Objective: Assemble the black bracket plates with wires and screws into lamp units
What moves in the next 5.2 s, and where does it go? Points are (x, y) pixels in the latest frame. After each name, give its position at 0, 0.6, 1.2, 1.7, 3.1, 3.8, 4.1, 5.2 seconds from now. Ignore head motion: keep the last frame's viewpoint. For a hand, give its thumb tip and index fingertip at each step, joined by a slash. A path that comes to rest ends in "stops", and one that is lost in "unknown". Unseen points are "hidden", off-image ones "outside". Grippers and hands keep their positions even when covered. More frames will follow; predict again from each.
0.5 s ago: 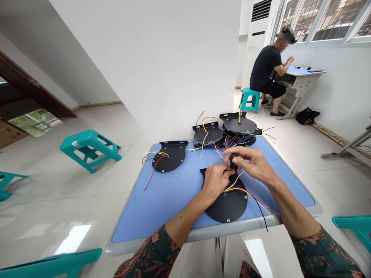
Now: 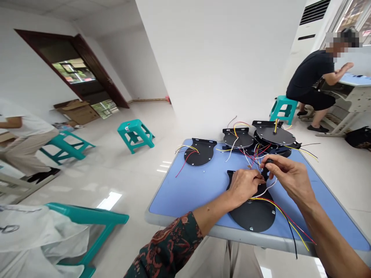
black-handled screwdriver: (265, 171) (285, 160) (277, 164) (277, 159) (273, 162) (261, 168) (258, 169) (252, 170)
small silver screw: hidden hidden hidden (247, 166) (246, 170) (243, 176) (239, 178) (237, 180)
left hand: (264, 180)/(265, 182) (207, 167)/(212, 166) (207, 169)/(209, 172) (249, 163)/(245, 163) (250, 169)/(247, 167) (236, 175)/(245, 178) (237, 175)/(244, 178) (233, 174)/(242, 176)
right hand: (264, 163)/(262, 162) (293, 149)/(289, 147) (285, 153)/(281, 151) (289, 155)/(286, 152) (280, 161)/(279, 160) (263, 167)/(263, 164) (263, 167)/(262, 163) (254, 168)/(253, 167)

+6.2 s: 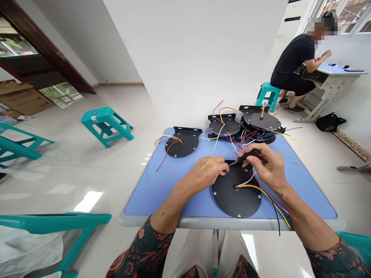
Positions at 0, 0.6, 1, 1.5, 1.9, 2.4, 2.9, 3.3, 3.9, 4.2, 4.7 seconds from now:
black-handled screwdriver: (243, 158) (257, 150) (257, 152) (259, 152) (258, 153) (251, 156) (245, 158) (243, 159) (240, 160) stops
left hand: (221, 170)/(226, 174) (227, 162)/(225, 162) (231, 163)/(230, 162) (231, 163)/(231, 161) (228, 162)/(232, 159) (225, 161)/(230, 162) (225, 165)/(228, 167) (221, 165)/(229, 166) (221, 165)/(228, 166) stops
right hand: (247, 155)/(246, 154) (264, 148)/(264, 144) (266, 150)/(264, 146) (269, 149)/(267, 144) (268, 150)/(265, 145) (255, 156)/(255, 151) (247, 159)/(246, 156) (244, 159)/(241, 159) (240, 161)/(237, 159) (239, 161)/(236, 159) (237, 161)/(234, 160)

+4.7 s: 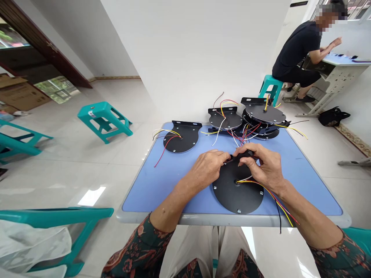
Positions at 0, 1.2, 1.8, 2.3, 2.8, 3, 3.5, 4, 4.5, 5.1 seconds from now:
black-handled screwdriver: (241, 155) (229, 149) (230, 151) stops
left hand: (220, 162)/(230, 163) (226, 160)/(227, 161) stops
right hand: (240, 156)/(237, 155) (223, 148)/(225, 149) (224, 153)/(226, 151) (230, 149)/(227, 147) (229, 150)/(227, 145) (231, 149)/(226, 146) (234, 147)/(230, 144) (234, 147)/(228, 147) (237, 145)/(230, 144) (234, 146)/(228, 145)

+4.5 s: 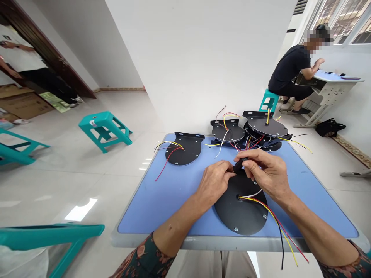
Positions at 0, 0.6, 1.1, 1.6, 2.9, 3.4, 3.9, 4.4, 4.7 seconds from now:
round black lamp unit with bracket plate and wires: (241, 203) (240, 202) (237, 202) (237, 201) (240, 199) (243, 198) (244, 198) (241, 198) (226, 216)
black-handled screwdriver: (238, 166) (237, 165) (238, 166) (240, 166) (240, 158) (241, 154) (305, 149) (284, 185) (259, 205)
left hand: (231, 173)/(232, 175) (230, 172)/(233, 175) (230, 172)/(233, 174) (232, 173)/(233, 174) (211, 162)/(215, 160) (226, 179)/(233, 171) (224, 179)/(230, 173) (224, 183)/(224, 175) (210, 192)/(212, 182)
right hand: (243, 160)/(236, 159) (240, 160)/(234, 160) (239, 161)/(235, 160) (241, 161)/(237, 159) (243, 154)/(238, 147) (238, 159)/(239, 155) (330, 146)/(324, 148) (276, 184)/(276, 187) (254, 205)/(254, 210)

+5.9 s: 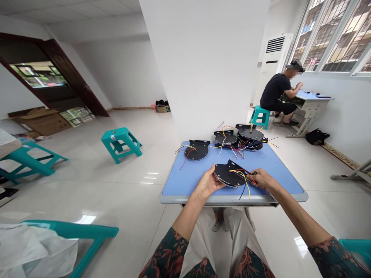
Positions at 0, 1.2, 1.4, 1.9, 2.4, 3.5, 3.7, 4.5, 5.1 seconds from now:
round black lamp unit with bracket plate and wires: (231, 175) (227, 173) (227, 172) (226, 171) (226, 171) (223, 169) (223, 172) (233, 183) (229, 180)
black-handled screwdriver: (253, 174) (228, 173) (231, 171) (230, 172) (230, 172) (233, 187) (235, 200) (233, 214) (236, 211)
left hand: (215, 163)/(222, 169) (223, 173)/(223, 172) (222, 172)/(223, 171) (222, 173)/(222, 171) (223, 173)/(222, 171) (221, 174)/(220, 168) (219, 177)/(221, 171) (221, 190)/(220, 182) (218, 185)/(219, 180)
right hand: (244, 176)/(252, 181) (232, 169)/(231, 168) (234, 169)/(233, 168) (233, 168)/(231, 169) (233, 169)/(231, 169) (232, 187)/(235, 196) (233, 200)/(232, 202) (240, 220)/(231, 208) (240, 216)/(234, 212)

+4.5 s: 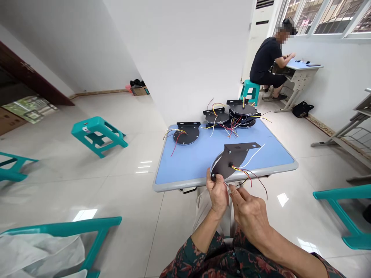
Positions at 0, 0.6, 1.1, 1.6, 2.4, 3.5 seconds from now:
round black lamp unit with bracket plate and wires: (230, 162) (225, 161) (231, 164) (239, 163) (245, 162) (240, 147)
black-handled screwdriver: (231, 191) (234, 188) (273, 152) (259, 156) hidden (265, 141)
left hand: (217, 171)/(216, 163) (214, 167)/(214, 161) (223, 169)/(220, 162) (226, 168)/(230, 158) (248, 179)/(225, 146) (201, 155)/(192, 142)
right hand: (238, 196)/(228, 186) (238, 192)/(232, 189) (260, 151)/(261, 154) (248, 161)/(257, 166) (250, 189)/(252, 191) (253, 147)/(260, 149)

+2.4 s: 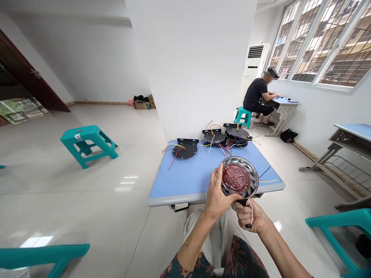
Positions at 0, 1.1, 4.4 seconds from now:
round black lamp unit with bracket plate and wires: (238, 178) (233, 165) (227, 156)
black-handled screwdriver: hidden (256, 161) (246, 156)
left hand: (241, 195)/(221, 162) (198, 171)/(191, 157) (198, 191)/(206, 175)
right hand: (242, 205)/(244, 208) (245, 165)/(251, 168) (242, 152)/(240, 159)

